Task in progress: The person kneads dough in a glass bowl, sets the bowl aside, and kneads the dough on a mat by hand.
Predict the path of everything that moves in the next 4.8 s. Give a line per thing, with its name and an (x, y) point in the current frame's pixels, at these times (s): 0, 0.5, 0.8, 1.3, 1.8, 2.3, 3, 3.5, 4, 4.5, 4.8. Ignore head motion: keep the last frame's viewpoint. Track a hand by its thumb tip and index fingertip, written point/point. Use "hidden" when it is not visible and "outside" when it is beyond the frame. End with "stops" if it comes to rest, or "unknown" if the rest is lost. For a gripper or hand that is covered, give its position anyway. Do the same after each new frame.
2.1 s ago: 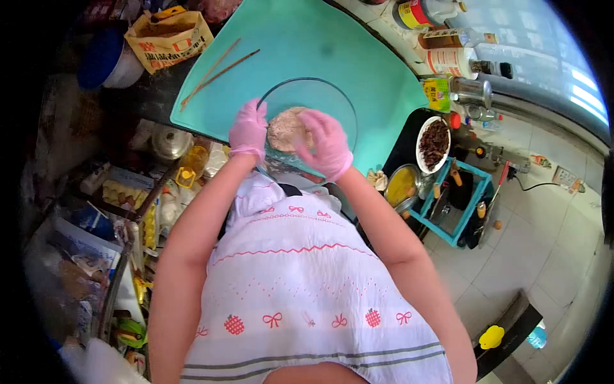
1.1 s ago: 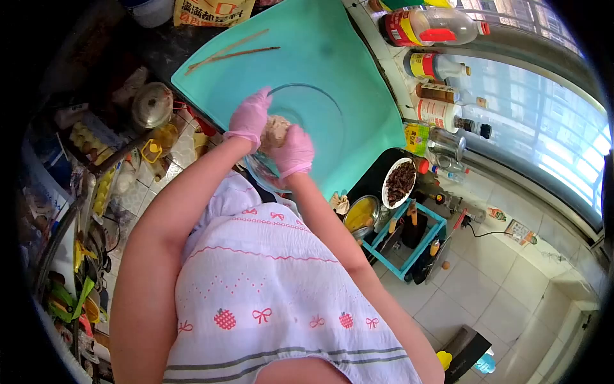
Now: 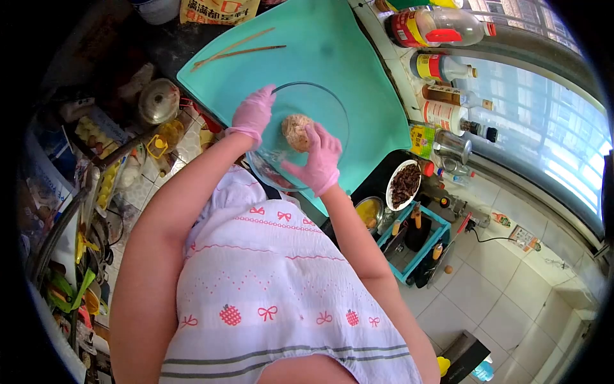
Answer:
beige dough ball: (298, 132) (298, 127) (296, 130) (297, 130) (311, 127) (291, 128) (293, 127) (292, 124) (292, 127) (288, 130) (284, 137)
right hand: (289, 162)/(307, 128) (281, 133)/(288, 123) (276, 125)/(282, 119) (269, 123)/(276, 116) (281, 142)/(295, 112) (316, 119)/(317, 117) (266, 124)/(276, 107) (263, 122)/(271, 106) (318, 132)/(328, 121) (287, 103)/(291, 113) (277, 131)/(288, 125)

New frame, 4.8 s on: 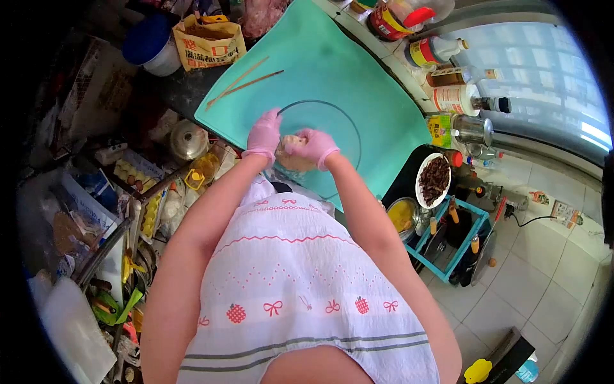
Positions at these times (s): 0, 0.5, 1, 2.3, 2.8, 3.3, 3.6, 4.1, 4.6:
beige dough ball: (296, 153) (302, 174) (324, 155) (298, 156) (302, 155) (303, 155) (298, 152) stops
left hand: (279, 117)/(276, 110) (280, 118)/(277, 110) (281, 118)/(278, 110) (281, 121)/(280, 111) (281, 121)/(281, 110) (293, 122)/(288, 104) (331, 183)/(319, 175) (332, 184)/(325, 185) (337, 191)/(338, 182)
right hand: (289, 148)/(300, 141) (309, 183)/(302, 160) (327, 150)/(341, 141) (282, 148)/(295, 127) (283, 141)/(291, 128) (331, 128)/(321, 129) (347, 135)/(322, 130) (318, 124)/(302, 132) (299, 147)/(316, 130)

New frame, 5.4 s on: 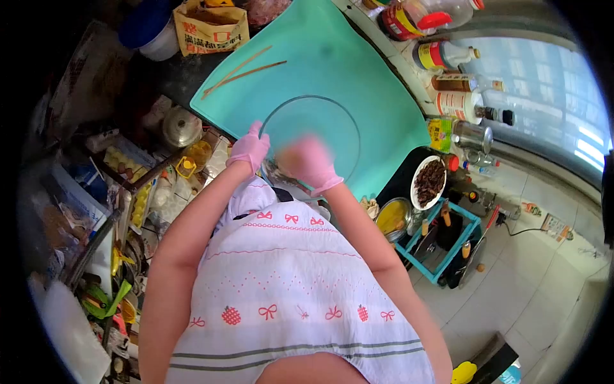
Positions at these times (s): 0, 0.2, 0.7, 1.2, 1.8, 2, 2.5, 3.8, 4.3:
beige dough ball: (296, 158) (294, 157) (319, 159) (434, 192) (358, 142) (328, 129) (254, 158) (217, 146) (220, 147)
left hand: (264, 136)/(257, 124) (264, 135)/(257, 124) (265, 132)/(262, 121) (268, 129)/(262, 131) (328, 136)/(325, 101) (329, 146)/(323, 98) (226, 135)/(267, 130) (168, 139)/(223, 109) (184, 135)/(229, 105)
right hand: (288, 164)/(291, 154) (287, 164)/(288, 151) (314, 167)/(331, 149) (447, 188)/(442, 158) (361, 147)/(380, 117) (323, 162)/(353, 105) (322, 149)/(322, 132) (319, 169)/(301, 147) (319, 175)/(299, 162)

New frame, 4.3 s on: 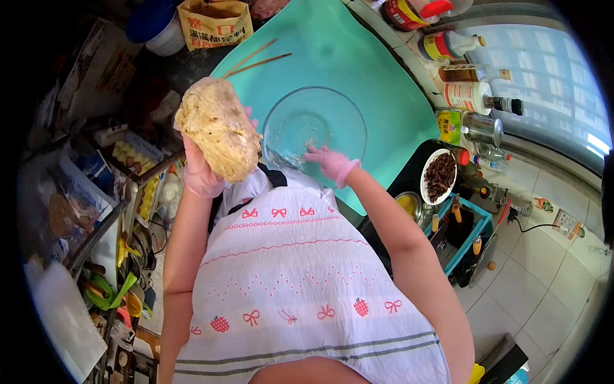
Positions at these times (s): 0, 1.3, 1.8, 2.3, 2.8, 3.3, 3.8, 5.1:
beige dough ball: (219, 129) (271, 125) (294, 125) (347, 135) (382, 154) (356, 162) (466, 152) (462, 119)
left hand: (185, 117)/(229, 90) (234, 97)/(284, 95) (279, 106)/(294, 90) (304, 110)/(313, 68) (269, 20)/(347, 14) (412, 114)/(459, 73) (374, 66)/(452, 100) unknown
right hand: (326, 167)/(306, 153) (396, 139)/(358, 114) (302, 133)/(339, 89) (399, 133)/(352, 96) (428, 157)/(395, 113) (386, 153)/(369, 106) (460, 297)/(518, 122) (522, 120)/(482, 35)

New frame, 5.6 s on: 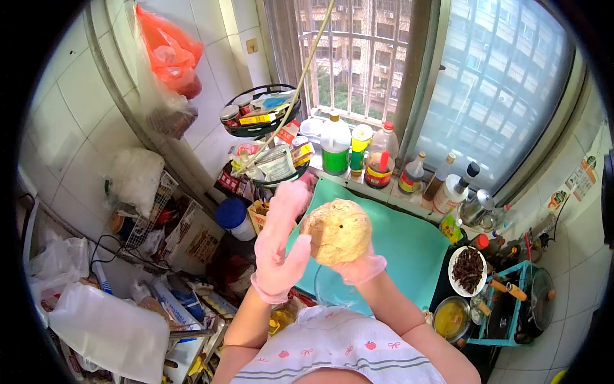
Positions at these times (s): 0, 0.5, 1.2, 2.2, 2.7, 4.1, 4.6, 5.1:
beige dough ball: (337, 232) (332, 241) (281, 233) (277, 239) (261, 271) (357, 270) (350, 284) (343, 278)
left hand: (304, 237)/(301, 196) (299, 242)/(313, 216) (238, 224)/(254, 190) (264, 234)/(276, 210) (250, 257)/(264, 245) (355, 283)/(347, 284) (322, 270)/(316, 285) (324, 271)/(321, 285)
right hand: (344, 227)/(328, 209) (349, 223)/(324, 214) (404, 205)/(317, 200) (405, 213)/(370, 191) (377, 302)/(382, 318) (361, 260)/(360, 262) (341, 297)/(345, 299) (332, 289)/(336, 294)

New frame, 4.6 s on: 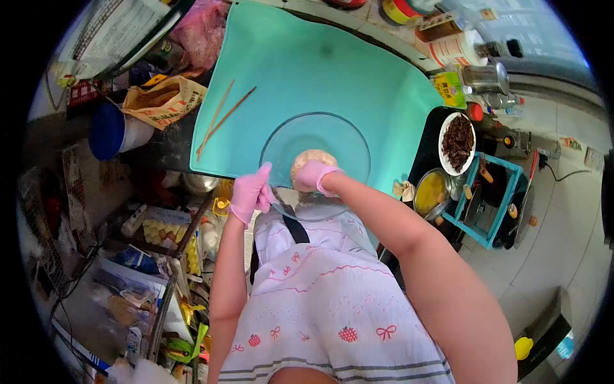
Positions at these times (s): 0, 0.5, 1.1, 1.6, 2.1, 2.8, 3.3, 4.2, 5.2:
beige dough ball: (314, 169) (302, 161) (305, 165) (304, 161) (307, 165) (301, 163) (302, 165) (303, 165) (304, 175)
left hand: (268, 166)/(267, 194) (272, 165)/(273, 189) stops
right hand: (303, 185)/(307, 182) (286, 173)/(292, 175) (310, 177)/(315, 177) (299, 173)/(304, 173) (294, 202)/(300, 198) (282, 172)/(292, 176) (308, 151)/(314, 151) (305, 171)/(310, 174) (292, 163)/(286, 144)

